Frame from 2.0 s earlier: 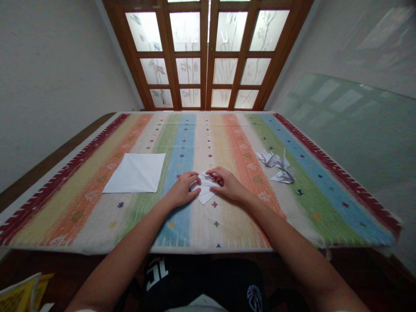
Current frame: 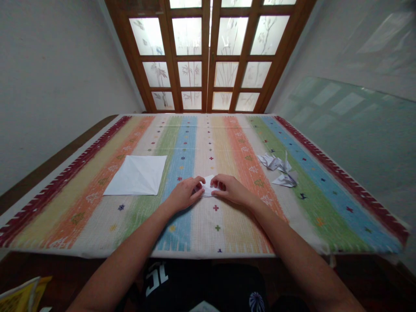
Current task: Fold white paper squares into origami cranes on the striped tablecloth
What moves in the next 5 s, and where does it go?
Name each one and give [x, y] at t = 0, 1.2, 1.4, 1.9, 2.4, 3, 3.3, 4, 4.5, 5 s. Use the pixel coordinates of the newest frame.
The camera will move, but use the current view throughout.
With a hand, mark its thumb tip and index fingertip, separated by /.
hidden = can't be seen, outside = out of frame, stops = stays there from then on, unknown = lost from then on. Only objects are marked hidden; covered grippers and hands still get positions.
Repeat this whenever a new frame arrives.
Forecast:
left hand: [202, 191]/[205, 187] [201, 190]/[208, 187] [202, 190]/[207, 187] [202, 193]/[210, 188] [198, 185]/[205, 185] [203, 202]/[205, 189] [206, 203]/[207, 181] [205, 197]/[206, 175] [208, 195]/[208, 175] [205, 194]/[209, 175]
right hand: [213, 193]/[211, 188] [214, 188]/[210, 185] [213, 188]/[211, 186] [213, 189]/[211, 188] [217, 182]/[213, 182] [217, 185]/[216, 188] [218, 181]/[217, 183] [210, 184]/[209, 180] [207, 196]/[206, 195] [210, 191]/[205, 191]

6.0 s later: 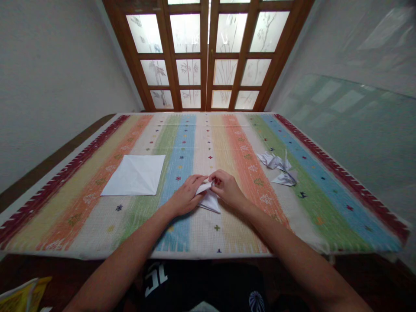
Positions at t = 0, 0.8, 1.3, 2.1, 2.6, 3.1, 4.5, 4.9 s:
partly folded white origami paper: [207, 194] [207, 195] [206, 197] [204, 195] [205, 195] [207, 198] [205, 184] [206, 185]
left hand: [202, 193]/[211, 179] [201, 188]/[210, 178] [201, 186]/[208, 182] [206, 191]/[207, 181] [204, 186]/[206, 183] [211, 210]/[214, 194] [198, 185]/[199, 175] [200, 194]/[201, 177]
right hand: [210, 186]/[210, 184] [211, 189]/[211, 185] [209, 190]/[210, 189] [207, 195]/[205, 192] [204, 188]/[205, 184] [213, 184]/[207, 189] [215, 184]/[207, 183] [214, 188]/[213, 182]

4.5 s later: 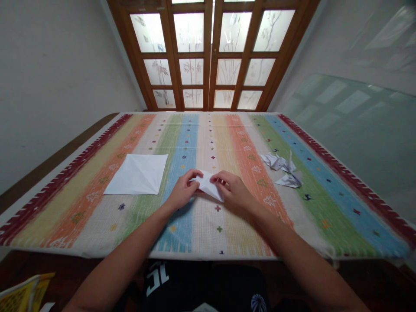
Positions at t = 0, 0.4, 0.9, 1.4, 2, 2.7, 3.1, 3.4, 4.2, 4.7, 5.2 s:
left hand: [201, 186]/[202, 175] [202, 194]/[204, 178] [204, 196]/[207, 182] [208, 201]/[208, 184] [211, 202]/[208, 183] [204, 192]/[205, 185] [200, 189]/[205, 185] [202, 190]/[206, 184] [206, 191]/[206, 179] [211, 196]/[208, 177] [212, 194]/[209, 177]
right hand: [217, 184]/[210, 183] [216, 189]/[215, 182] [220, 186]/[218, 180] [221, 178]/[220, 177] [221, 183]/[222, 177] [218, 187]/[218, 173] [221, 192]/[212, 175] [221, 183]/[217, 172] [213, 184]/[212, 182] [212, 211]/[209, 191] [207, 195]/[213, 198]

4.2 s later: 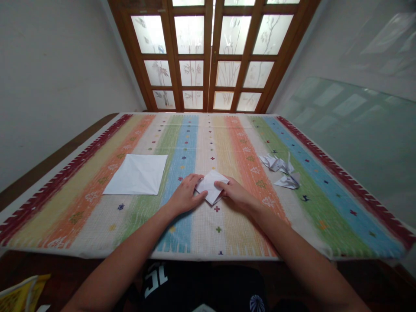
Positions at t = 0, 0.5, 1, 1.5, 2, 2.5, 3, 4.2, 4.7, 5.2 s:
partly folded white origami paper: [212, 185] [208, 186] [208, 184] [207, 184] [211, 185] [211, 191] [210, 192] [213, 192] [213, 193] [211, 199]
left hand: [205, 191]/[206, 179] [210, 197]/[208, 178] [211, 195]/[208, 178] [205, 191]/[208, 181] [208, 196]/[211, 179] [210, 202]/[206, 191] [214, 206]/[203, 195] [207, 198]/[208, 195] [206, 201]/[209, 193] [202, 196]/[205, 192]
right hand: [212, 184]/[211, 183] [212, 212]/[208, 191] [207, 196]/[212, 198] [211, 193]/[205, 185] [217, 186]/[212, 167] [217, 186]/[215, 185] [213, 190]/[210, 187] [219, 191]/[219, 190] [219, 198]/[219, 191] [219, 200]/[212, 190]

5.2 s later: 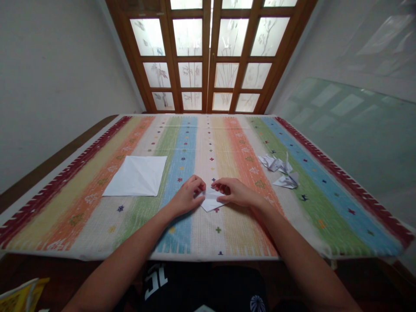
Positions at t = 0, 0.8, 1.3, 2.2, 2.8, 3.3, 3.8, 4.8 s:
partly folded white origami paper: [211, 199] [207, 185] [206, 185] [209, 186] [203, 182] [204, 182] [203, 183] [204, 188]
left hand: [201, 197]/[205, 193] [201, 184]/[199, 182] [200, 186]/[205, 176] [204, 184]/[205, 184] [202, 180]/[203, 184] [203, 181]/[201, 173] [197, 185]/[200, 166] [198, 182]/[200, 184]
right hand: [218, 200]/[211, 191] [211, 189]/[205, 176] [213, 185]/[208, 180] [211, 184]/[216, 180] [213, 189]/[205, 181] [210, 192]/[206, 182] [210, 193]/[206, 180] [211, 187]/[212, 186]

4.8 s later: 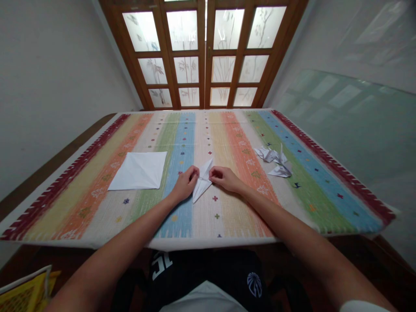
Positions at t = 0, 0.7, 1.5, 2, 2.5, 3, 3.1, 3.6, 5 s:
left hand: [198, 175]/[199, 177] [199, 190]/[205, 183] [192, 181]/[202, 180] [198, 186]/[201, 185] [199, 191]/[199, 189] [197, 189]/[197, 191] [197, 187]/[197, 191] [195, 187]/[192, 190] [195, 185]/[198, 186]
right hand: [209, 179]/[211, 178] [209, 183]/[208, 182] [212, 185]/[207, 184] [207, 191]/[205, 187] [208, 187]/[206, 186] [205, 186]/[205, 188] [205, 184]/[205, 187] [205, 182]/[207, 185] [206, 183]/[205, 183]

